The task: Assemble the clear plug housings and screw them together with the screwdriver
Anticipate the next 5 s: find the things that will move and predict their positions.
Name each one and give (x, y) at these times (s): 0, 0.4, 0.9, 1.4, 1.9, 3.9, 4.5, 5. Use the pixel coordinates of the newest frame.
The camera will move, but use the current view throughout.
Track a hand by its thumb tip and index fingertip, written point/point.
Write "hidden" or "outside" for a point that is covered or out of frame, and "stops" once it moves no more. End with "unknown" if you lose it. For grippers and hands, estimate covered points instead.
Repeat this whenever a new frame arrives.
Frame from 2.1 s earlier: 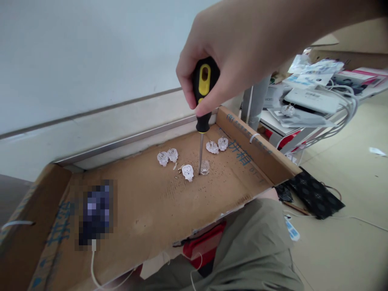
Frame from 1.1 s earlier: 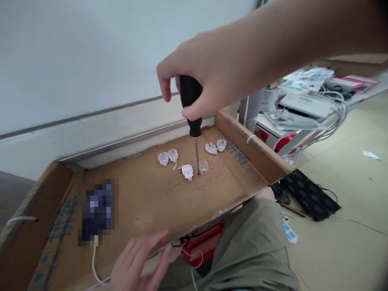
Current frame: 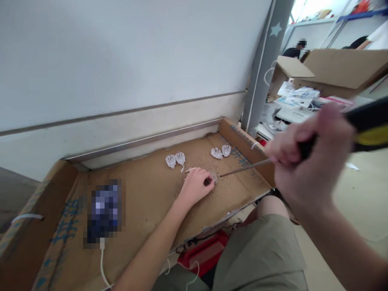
black and yellow screwdriver: (306, 147) (314, 154) (305, 149) (297, 148) (293, 143) (240, 138) (246, 146) (246, 150)
clear plug housing: (213, 177) (218, 182) (211, 193) (209, 194) (210, 192) (212, 194) stops
left hand: (213, 181)/(212, 183) (216, 188)/(214, 189) (213, 200)/(210, 201) (211, 199)/(209, 200) (212, 198)/(209, 201) (214, 198)/(209, 202) (213, 199)/(208, 202) (211, 199)/(208, 199)
right hand: (308, 105)/(298, 144) (302, 125)/(293, 155) (285, 127)/(283, 157) (274, 123)/(278, 153) (269, 119)/(275, 150) (232, 90)/(248, 101) (237, 143)/(220, 112) (253, 146)/(221, 126)

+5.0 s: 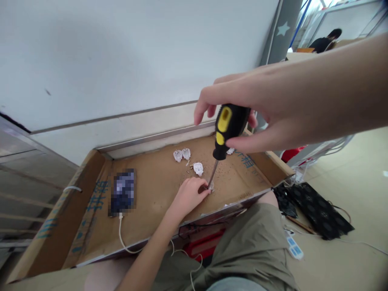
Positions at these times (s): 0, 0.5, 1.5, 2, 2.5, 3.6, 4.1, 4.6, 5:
black and yellow screwdriver: (222, 143) (227, 137) (230, 140) (232, 136) (232, 137) (225, 166) (224, 173) (223, 171) (223, 169)
left hand: (210, 191)/(208, 191) (210, 190)/(208, 191) (211, 186)/(209, 188) (209, 186)/(211, 187) (208, 187)/(208, 186) (188, 173)/(187, 173) (185, 166)/(184, 166) (184, 169)/(183, 169) (188, 169)/(188, 168)
right hand: (227, 140)/(204, 124) (230, 132)/(225, 120) (235, 136)/(233, 127) (234, 131)/(233, 121) (234, 131)/(234, 122) unknown

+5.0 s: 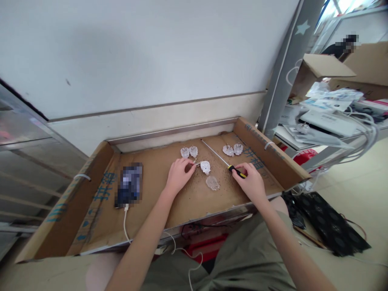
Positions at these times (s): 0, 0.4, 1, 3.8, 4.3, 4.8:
left hand: (195, 165)/(195, 165) (212, 187)/(212, 187) (210, 182)/(210, 182) stops

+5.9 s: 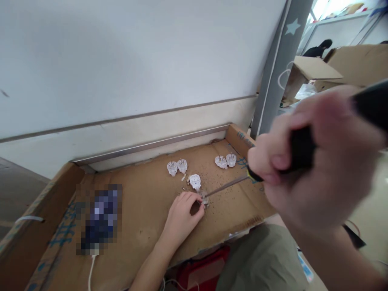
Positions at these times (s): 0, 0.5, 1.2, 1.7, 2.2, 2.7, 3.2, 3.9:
black and yellow screwdriver: (251, 169) (264, 152) (267, 148) (246, 142) (211, 138) (202, 138) (199, 138) (214, 138)

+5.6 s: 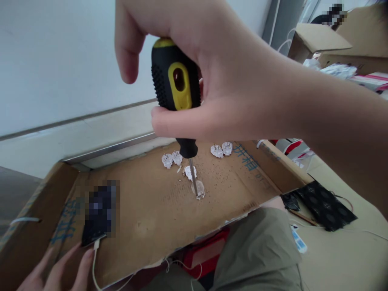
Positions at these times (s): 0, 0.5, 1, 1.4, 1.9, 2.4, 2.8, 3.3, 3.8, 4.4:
black and yellow screwdriver: (183, 121) (182, 124) (176, 127) (176, 130) hidden (210, 110) (205, 124) (199, 133) (209, 123) (209, 125)
clear plug housing: (198, 188) (198, 188) (198, 188) (200, 194) (199, 198) (199, 204) stops

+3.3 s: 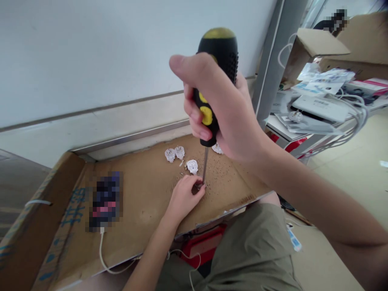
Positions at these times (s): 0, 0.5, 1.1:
black and yellow screwdriver: (210, 115) (217, 110) (217, 112)

